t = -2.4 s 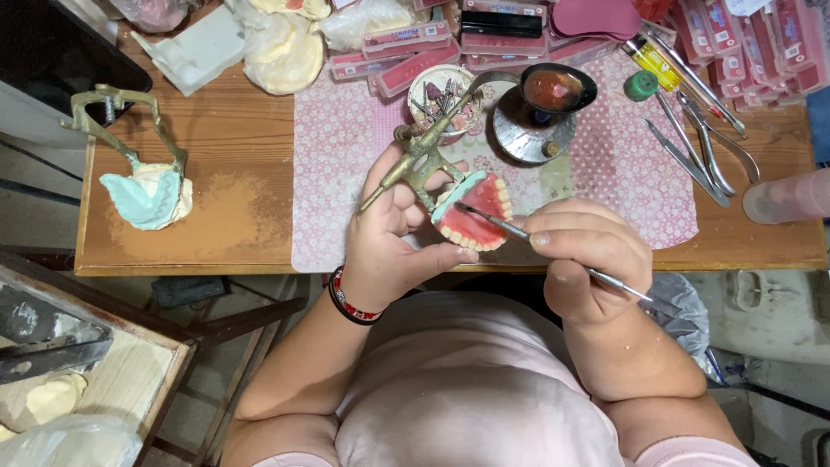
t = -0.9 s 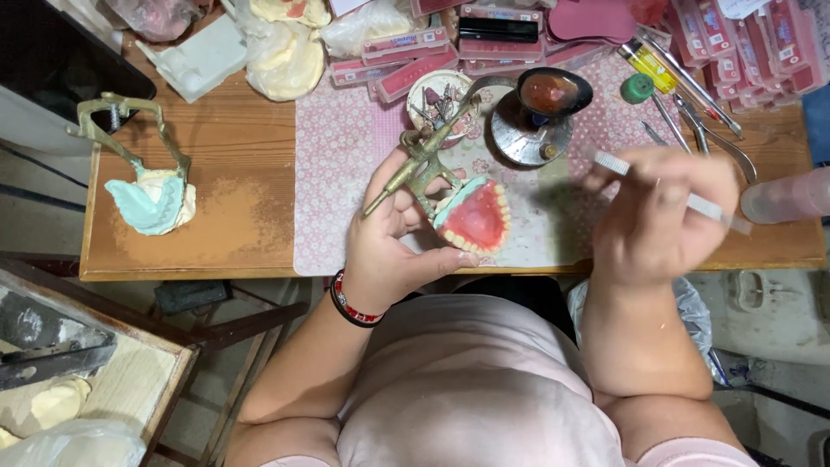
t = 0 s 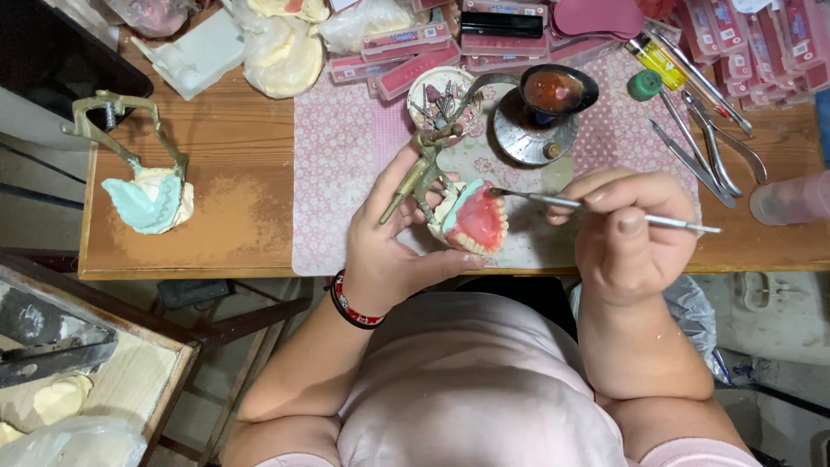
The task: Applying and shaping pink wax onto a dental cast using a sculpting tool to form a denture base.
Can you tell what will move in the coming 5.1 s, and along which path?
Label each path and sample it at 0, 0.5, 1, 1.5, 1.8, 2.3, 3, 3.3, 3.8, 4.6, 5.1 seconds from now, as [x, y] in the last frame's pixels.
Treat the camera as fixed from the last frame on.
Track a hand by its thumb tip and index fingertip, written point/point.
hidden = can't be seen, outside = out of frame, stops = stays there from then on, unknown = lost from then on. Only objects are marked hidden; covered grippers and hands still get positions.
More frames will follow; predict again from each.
brass articulator with pink wax denture cast: [450, 198] [449, 199] [450, 200] [451, 201] [450, 200] [452, 200] [447, 195] [439, 191] [433, 197] stops
metal wax sculpting tool: [606, 211] [597, 208] [596, 221] [591, 236] [571, 250] [585, 246] [664, 133] [647, 123] [600, 178] [563, 210] [584, 210]
left hand: [476, 264]/[419, 146] [474, 265]/[416, 150] [472, 270]/[417, 155] [474, 271]/[416, 153] [478, 265]/[452, 193] [473, 271]/[412, 151] [465, 265]/[404, 149] [459, 254]/[400, 137] [460, 258]/[412, 127] [453, 259]/[407, 128] [451, 264]/[408, 130]
right hand: [622, 215]/[599, 203] [612, 212]/[593, 198] [611, 226]/[592, 212] [600, 245]/[581, 230] [585, 261]/[562, 244] [597, 257]/[575, 240] [683, 122]/[656, 121] [661, 111]/[639, 110] [633, 170]/[604, 172] [581, 214]/[561, 205] [601, 210]/[575, 206]

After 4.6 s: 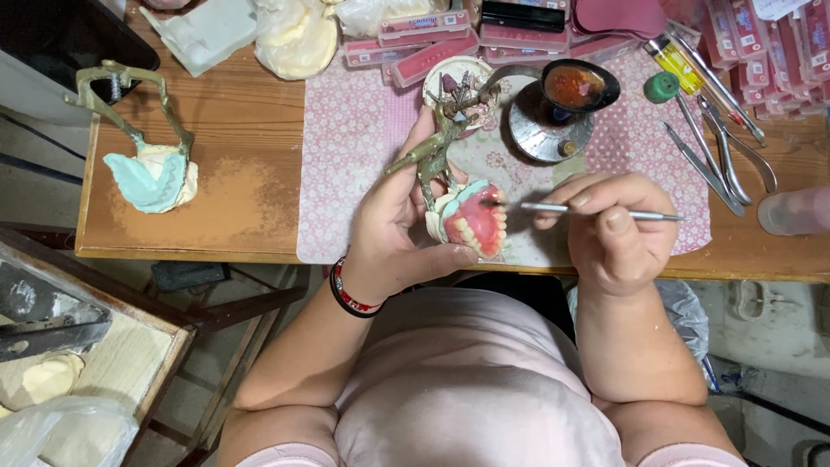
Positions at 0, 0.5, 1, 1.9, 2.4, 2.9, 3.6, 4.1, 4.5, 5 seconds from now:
metal wax sculpting tool: [584, 210] [605, 211] [675, 125] [585, 204] [592, 213] [604, 214] [675, 124] [602, 212] [602, 225] [601, 230]
left hand: [472, 254]/[428, 118] [470, 259]/[430, 119] [467, 244]/[431, 150] [465, 240]/[430, 150] [466, 241]/[430, 150] [467, 244]/[430, 152] [461, 238]/[424, 143] [463, 240]/[430, 141] stops
right hand: [603, 214]/[581, 205] [625, 212]/[596, 206] [697, 113]/[665, 111] [602, 207]/[578, 198] [611, 213]/[584, 207] [623, 216]/[597, 209] [702, 115]/[673, 113] [622, 218]/[598, 205] [618, 227]/[590, 220] [617, 236]/[590, 227]

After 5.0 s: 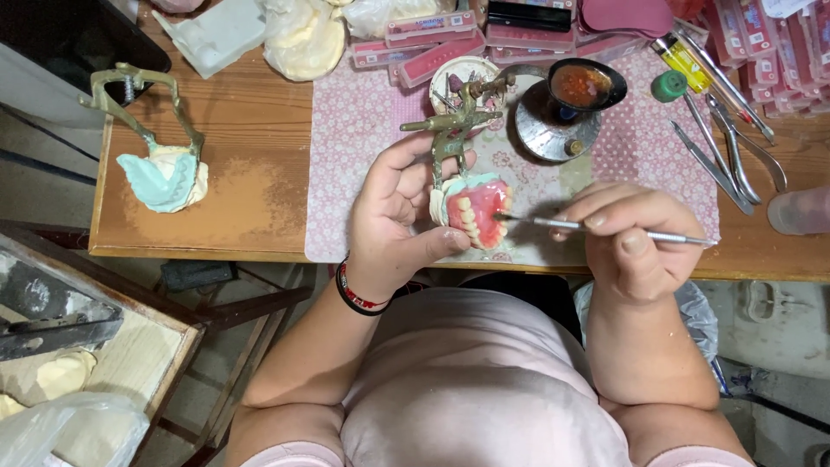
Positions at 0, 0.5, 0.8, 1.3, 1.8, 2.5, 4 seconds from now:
brass articulator with pink wax denture cast: [466, 182] [467, 180] [466, 176] [467, 172] [471, 178] [475, 183] [462, 164]
metal wax sculpting tool: [606, 230] [594, 234] [693, 140] [680, 121] [617, 178] [593, 194] [689, 220]
round metal alcohol burner: [556, 125] [556, 125] [556, 125] [556, 125] [556, 125] [556, 125] [575, 157]
left hand: [466, 244]/[431, 145] [468, 242]/[432, 145] [465, 234]/[433, 140] [456, 224]/[431, 132] [456, 225]/[433, 132] [454, 233]/[438, 135] [447, 224]/[419, 126]
right hand: [622, 235]/[595, 227] [607, 243]/[582, 232] [724, 131]/[685, 127] [697, 109]/[672, 107] [650, 173]/[618, 170] [612, 191]/[587, 187] [724, 185]/[693, 223]

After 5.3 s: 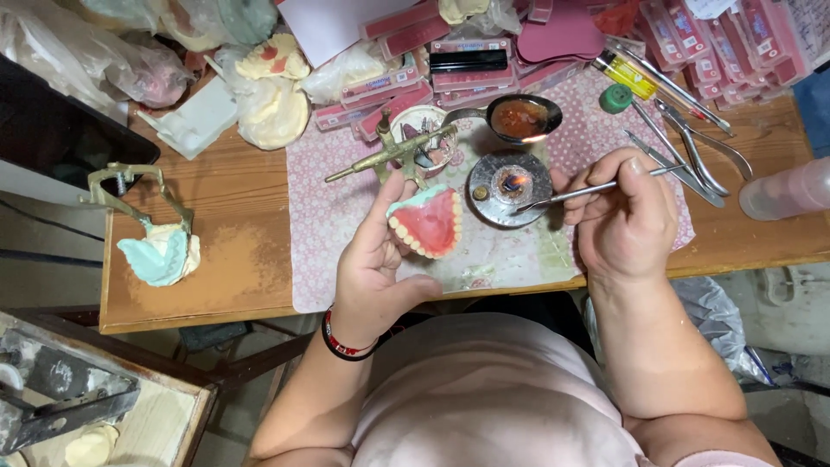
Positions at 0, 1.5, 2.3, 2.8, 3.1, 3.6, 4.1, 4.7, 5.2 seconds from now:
brass articulator with pink wax denture cast: [415, 193] [418, 206] [429, 215] stops
metal wax sculpting tool: [602, 187] [617, 142] [553, 227] [543, 238] [548, 233] [559, 223] [613, 142] [548, 216] [535, 217]
left hand: [441, 285]/[395, 182] [436, 266]/[398, 212] [432, 267]/[411, 208] [427, 269]/[413, 208] [424, 273]/[416, 211] [427, 272]/[412, 211] stops
right hand: [626, 163]/[598, 182] [637, 134]/[618, 133] [574, 224]/[551, 221] [560, 235]/[542, 230] [566, 228]/[546, 226] [579, 218]/[561, 215] [626, 129]/[608, 129] [570, 210]/[552, 206] [557, 214]/[538, 208]

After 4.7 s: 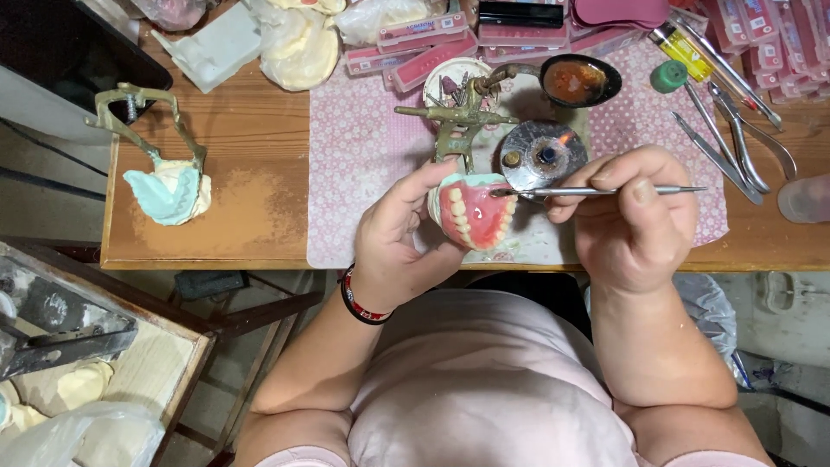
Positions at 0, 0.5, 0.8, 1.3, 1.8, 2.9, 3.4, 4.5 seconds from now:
metal wax sculpting tool: [599, 191] [587, 190] [586, 198] [604, 201] [620, 195] [606, 242] [679, 122] [588, 244]
right hand: [627, 186]/[604, 181] [616, 188]/[590, 181] [618, 196]/[588, 193] [635, 197]/[605, 193] [658, 188]/[620, 186] [628, 249]/[597, 236] [706, 111]/[677, 111] [607, 258]/[578, 240]

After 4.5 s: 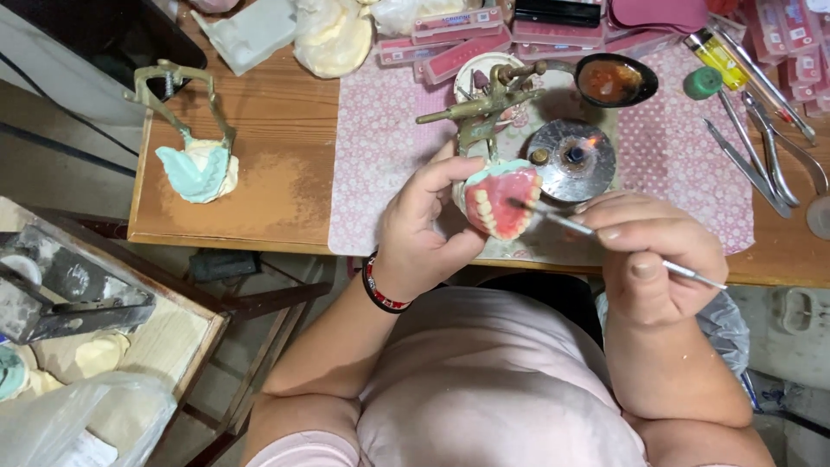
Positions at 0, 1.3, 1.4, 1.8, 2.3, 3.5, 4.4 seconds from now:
metal wax sculpting tool: [617, 244] [631, 249] [631, 254] [638, 231] [717, 170] [647, 197] [644, 198]
right hand: [637, 259]/[606, 240] [650, 269]/[618, 246] [649, 275]/[613, 251] [660, 251]/[628, 225] [751, 173]/[714, 159] [672, 201]/[647, 190] [678, 204]/[644, 193]

